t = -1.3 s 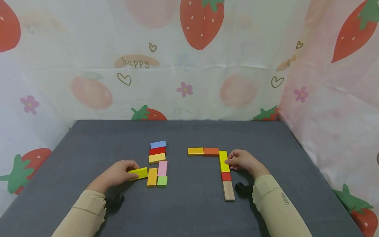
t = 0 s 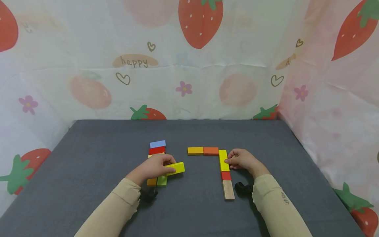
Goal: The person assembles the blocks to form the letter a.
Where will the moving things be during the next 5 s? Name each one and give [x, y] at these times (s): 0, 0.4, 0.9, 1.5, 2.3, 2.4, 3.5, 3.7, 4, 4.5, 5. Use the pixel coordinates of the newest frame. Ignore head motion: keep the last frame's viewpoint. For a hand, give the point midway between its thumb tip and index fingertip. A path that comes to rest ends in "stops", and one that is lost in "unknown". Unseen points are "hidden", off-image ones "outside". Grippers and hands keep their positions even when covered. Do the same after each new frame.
bright yellow block: [175, 169] [191, 168] [204, 169] [211, 170] stops
left hand: [175, 166] [189, 166] [201, 165] [207, 165] [207, 164] [207, 164] [177, 152] [168, 154] [160, 160] [155, 170] [154, 173]

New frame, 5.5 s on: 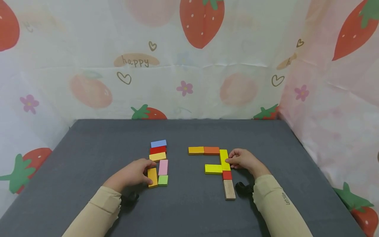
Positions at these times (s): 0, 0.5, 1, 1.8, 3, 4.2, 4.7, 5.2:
light orange block: [153, 177] [152, 180] [167, 171] [187, 162] [197, 167] stops
left hand: [155, 172] [156, 174] [165, 165] [184, 157] [194, 165] [190, 163] [177, 159] [165, 161]

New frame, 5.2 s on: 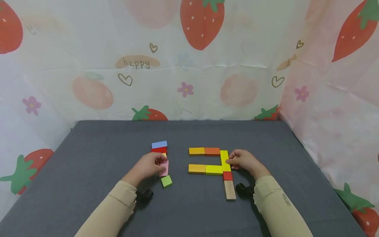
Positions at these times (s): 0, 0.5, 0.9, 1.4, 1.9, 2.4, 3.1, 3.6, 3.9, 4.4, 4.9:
pink block: [164, 169] [164, 168] [167, 170] [167, 171] [169, 174] [182, 171] [183, 174] stops
left hand: [166, 162] [166, 163] [169, 164] [170, 166] [171, 170] [182, 163] [183, 165] [182, 167] [184, 169] [185, 171] [183, 167]

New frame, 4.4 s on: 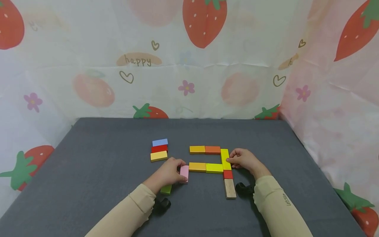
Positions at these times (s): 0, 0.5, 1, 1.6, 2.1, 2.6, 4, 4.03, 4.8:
pale yellow block: [159, 156] [159, 156] [159, 156] [159, 156] [160, 158] [163, 158] [180, 184] [180, 185] [184, 191]
left hand: [185, 169] [184, 166] [167, 150] [158, 152] [158, 157] [162, 156] [180, 178] [180, 179] [182, 184]

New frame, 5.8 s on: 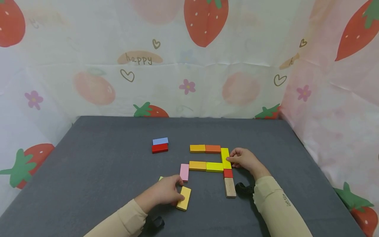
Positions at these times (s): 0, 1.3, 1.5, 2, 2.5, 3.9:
left hand: [183, 188] [182, 188] [181, 189] [183, 190] [182, 189] [158, 141]

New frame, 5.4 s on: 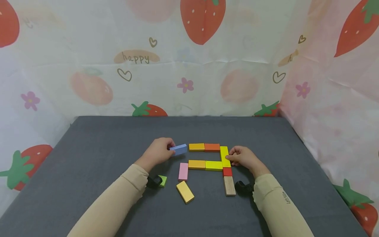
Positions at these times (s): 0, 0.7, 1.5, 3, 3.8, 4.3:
blue block: [178, 150] [202, 180] [206, 195] [205, 200] stops
left hand: [174, 149] [194, 175] [199, 189] [189, 195] [175, 176] [165, 175]

